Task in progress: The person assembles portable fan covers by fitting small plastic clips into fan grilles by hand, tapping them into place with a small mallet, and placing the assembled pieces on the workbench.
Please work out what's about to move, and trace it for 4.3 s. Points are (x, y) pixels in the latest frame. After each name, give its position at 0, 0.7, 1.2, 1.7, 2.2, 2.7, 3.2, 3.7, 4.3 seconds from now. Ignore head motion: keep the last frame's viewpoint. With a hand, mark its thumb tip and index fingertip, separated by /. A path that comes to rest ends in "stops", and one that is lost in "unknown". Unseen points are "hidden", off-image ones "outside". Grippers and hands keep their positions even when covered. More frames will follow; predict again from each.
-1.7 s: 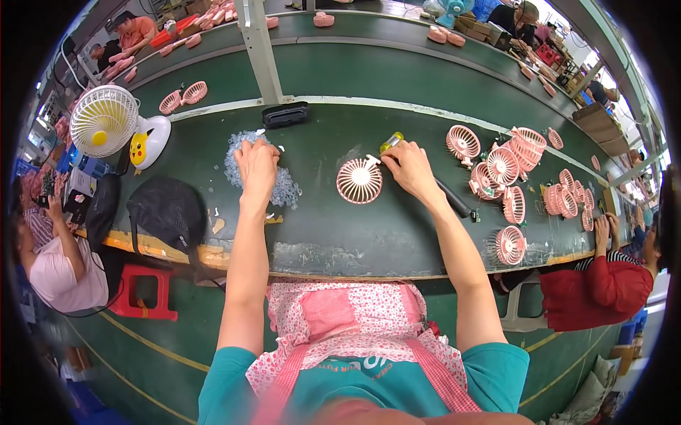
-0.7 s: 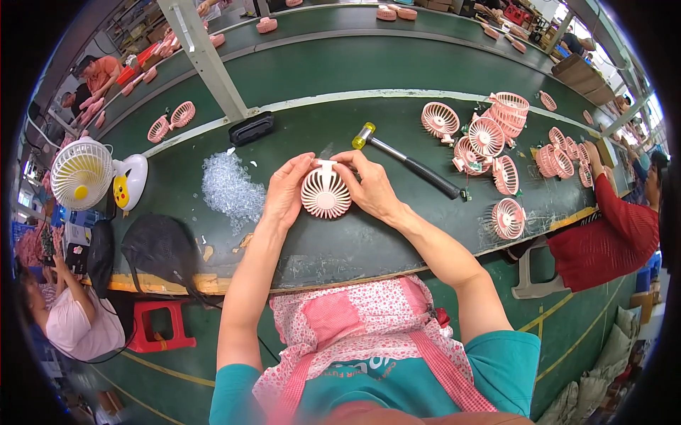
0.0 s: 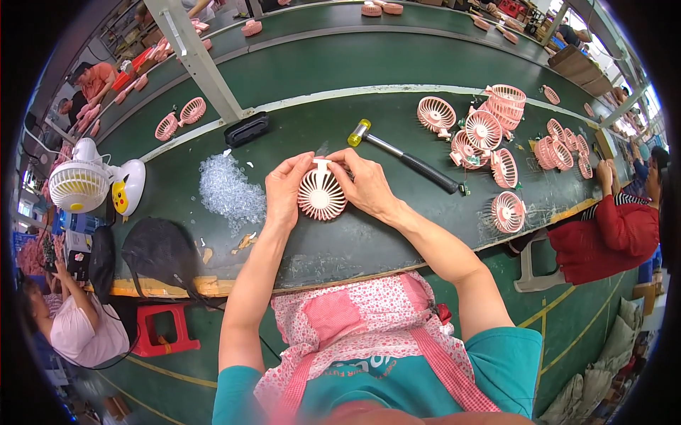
pink fan grille: (321, 193) (329, 185) (325, 189) (347, 179) (324, 191) (325, 193) (318, 173) stops
left hand: (306, 159)/(312, 154) (319, 163)/(318, 151) (313, 158)/(316, 154) (319, 160)/(324, 153) (316, 161)/(319, 155) (318, 165)/(318, 159) (320, 170)/(316, 163) (319, 174)/(313, 166) (327, 174)/(321, 165)
right hand: (331, 167)/(333, 158) (338, 159)/(338, 151) (334, 160)/(334, 154) (337, 152)/(327, 155) (334, 161)/(334, 156) (335, 163)/(334, 158) (332, 167)/(331, 158) stops

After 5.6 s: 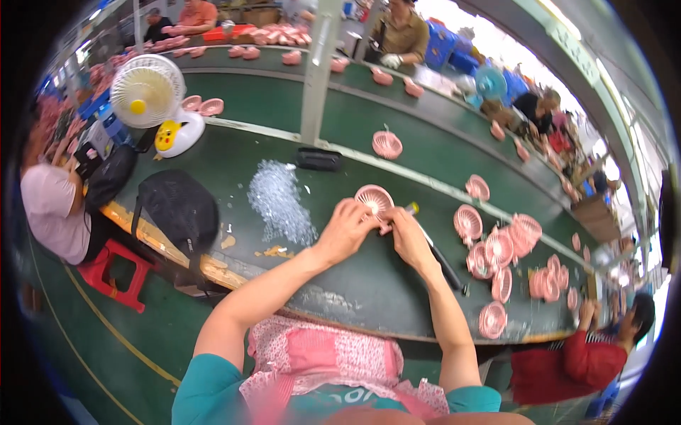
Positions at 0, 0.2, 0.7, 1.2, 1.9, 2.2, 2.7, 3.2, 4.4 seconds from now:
yellow-headed mallet: (434, 249) (434, 249) (434, 249) (434, 249) (434, 249) (434, 249) (444, 229) (450, 240) (450, 240)
pink fan grille: (373, 203) (367, 204) (358, 211) (364, 206) (379, 241) (373, 240) (374, 241) (365, 243) (362, 246)
left hand: (365, 228)/(377, 221) (366, 229)/(375, 222) (366, 229)/(370, 224) (369, 225)/(369, 221) (380, 243)/(382, 229) (371, 245)/(373, 234) (373, 249)/(376, 237) (299, 191)/(297, 184) (365, 222)/(369, 216)
right hand: (393, 226)/(385, 218) (385, 228)/(378, 209) (377, 234)/(379, 230) (381, 226)/(379, 217) (393, 227)/(396, 227) (402, 232)/(404, 220) (428, 231)/(431, 215) (400, 226)/(401, 214) (384, 226)/(386, 222)

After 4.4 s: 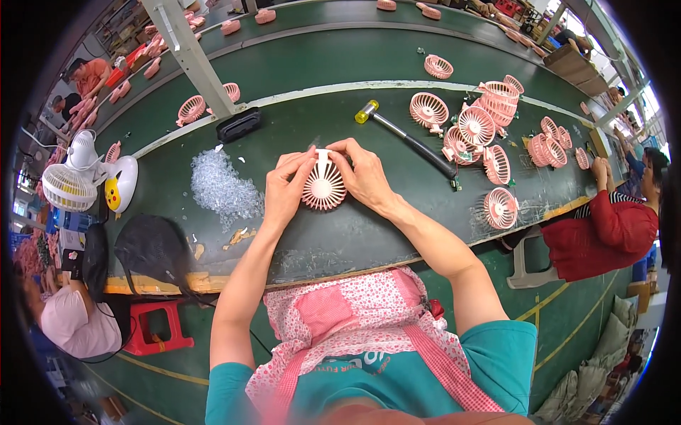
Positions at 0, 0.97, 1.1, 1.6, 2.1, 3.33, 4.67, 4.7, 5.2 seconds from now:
pink fan grille: (323, 185) (311, 165) (311, 165) (314, 138) (470, 74) stops
pink fan grille: (228, 93) (228, 93) (228, 93) (228, 93) (228, 93) (290, 158) (311, 175) (305, 177) (327, 166)
left hand: (310, 161)/(313, 151) (309, 166)/(308, 158) (311, 166)/(309, 158) (309, 155)/(292, 134) (315, 156)/(302, 134) (328, 167)/(327, 160) (336, 169)/(329, 169) (334, 169)/(329, 168) (333, 176)/(327, 160)
right hand: (331, 156)/(332, 150) (331, 163)/(333, 154) (330, 164)/(332, 153) (341, 122)/(346, 119) (309, 84)/(311, 70) (342, 158)/(344, 155) (343, 169)/(341, 162) (342, 168)/(340, 161) (346, 149)/(347, 145)

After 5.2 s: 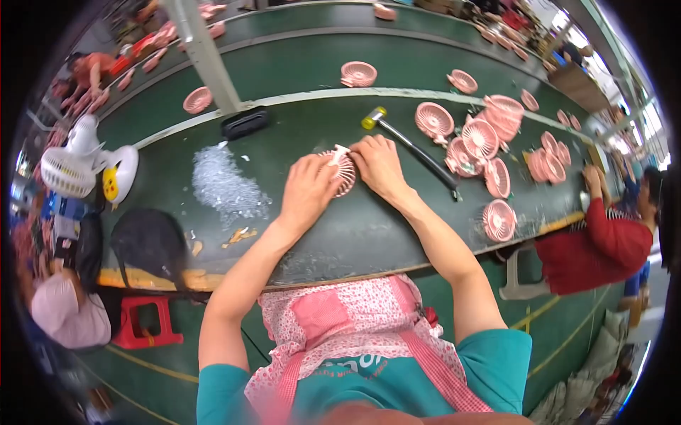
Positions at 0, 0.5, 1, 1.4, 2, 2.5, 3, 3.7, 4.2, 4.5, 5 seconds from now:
yellow-headed mallet: (415, 149) (415, 149) (416, 150) (387, 164) (409, 173) stops
pink fan grille: (336, 173) (339, 179) (340, 179) (333, 181) (332, 179) (330, 183) (322, 194) (330, 180) (321, 171) stops
left hand: (339, 183)/(335, 166) (342, 189)/(338, 173) (343, 189)/(338, 172) (343, 191)/(337, 176) (241, 157)/(238, 156) (261, 147)/(256, 145) (307, 158)/(313, 151) (324, 170)/(325, 159) (319, 175)/(317, 165) (319, 174)/(318, 165) (324, 178)/(324, 170)
right hand: (353, 156)/(354, 152) (362, 164)/(358, 158) (406, 149)/(405, 138) (388, 161)/(386, 149) (351, 160)/(353, 157) (344, 156)/(345, 150) (333, 170)/(333, 160) (336, 167)/(336, 159) (339, 170)/(342, 166) (340, 171)/(343, 166) (339, 178)/(339, 170)

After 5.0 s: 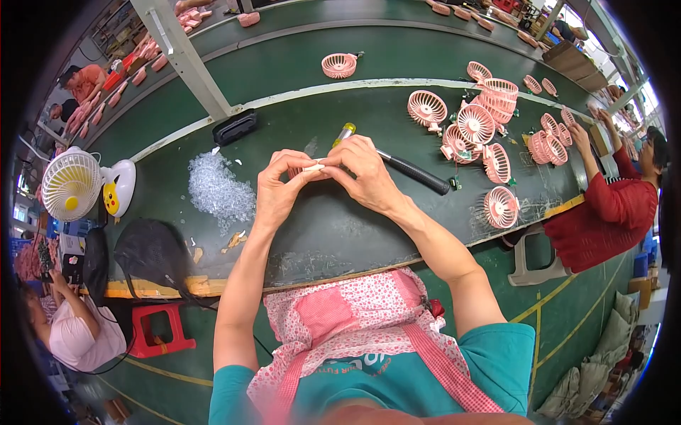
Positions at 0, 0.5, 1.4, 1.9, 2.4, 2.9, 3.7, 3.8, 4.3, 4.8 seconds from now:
yellow-headed mallet: (393, 160) (393, 160) (393, 160) (393, 160) (393, 160) (393, 160) (393, 160) (393, 160) (393, 160) (395, 145)
pink fan grille: (310, 170) (312, 110) (450, 64) stops
pink fan grille: (338, 65) (338, 65) (268, 148) (266, 159) (269, 166) (267, 166) (277, 167) (276, 179) (310, 164) (307, 171)
left hand: (314, 173)/(312, 165) (309, 158)/(291, 132) (335, 166)/(310, 125) (289, 173)/(297, 155) (315, 170)/(313, 163) (314, 166)/(313, 161) (322, 169)/(317, 166) (325, 169)/(320, 167) (334, 181)/(328, 161) (333, 186)/(326, 169)
right hand: (327, 171)/(326, 163) (333, 99)/(335, 96) (330, 144)/(322, 129) (356, 137)/(353, 113) (326, 170)/(328, 167) (326, 169)/(325, 165) (329, 167)/(323, 160) (332, 168)/(329, 160) (346, 145)/(348, 142) (394, 140)/(392, 126)

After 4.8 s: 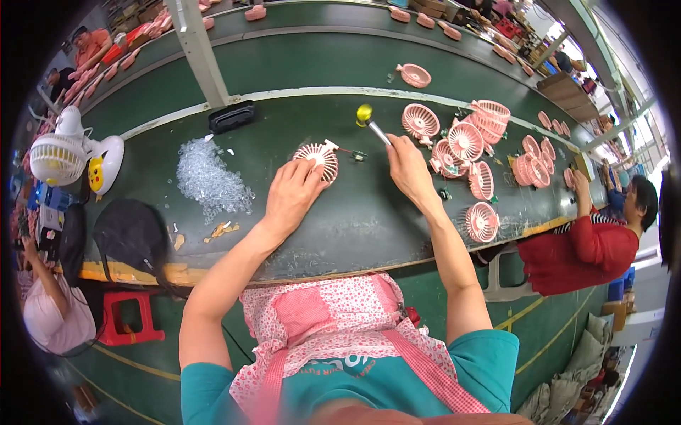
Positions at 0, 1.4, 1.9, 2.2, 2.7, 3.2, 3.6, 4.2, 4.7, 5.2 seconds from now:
pink fan grille: (317, 164) (317, 170) (308, 185) (311, 183) (327, 197) (307, 163) (302, 164) (352, 99) (340, 66) (340, 66)
pink fan grille: (420, 121) (420, 121) (420, 121) (420, 121) (420, 121) (420, 121) (420, 121) (420, 121) (416, 106) (296, 147)
left hand: (325, 186)/(321, 168) (252, 143)/(249, 138) (293, 151)/(299, 144) (300, 157)/(304, 147) (317, 164)/(317, 160) (303, 161)/(302, 153) (304, 166)/(302, 157) (294, 154)/(288, 135) (308, 164)/(302, 144) (311, 170)/(313, 149)
right hand: (390, 148)/(389, 135) (335, 150)/(335, 144) (321, 160)/(322, 152) (324, 157)/(325, 149) (331, 162)/(326, 161) (318, 165)/(320, 153) (324, 165)/(327, 158) (369, 107)/(375, 101) (413, 124)/(415, 121) (319, 179)/(317, 146)

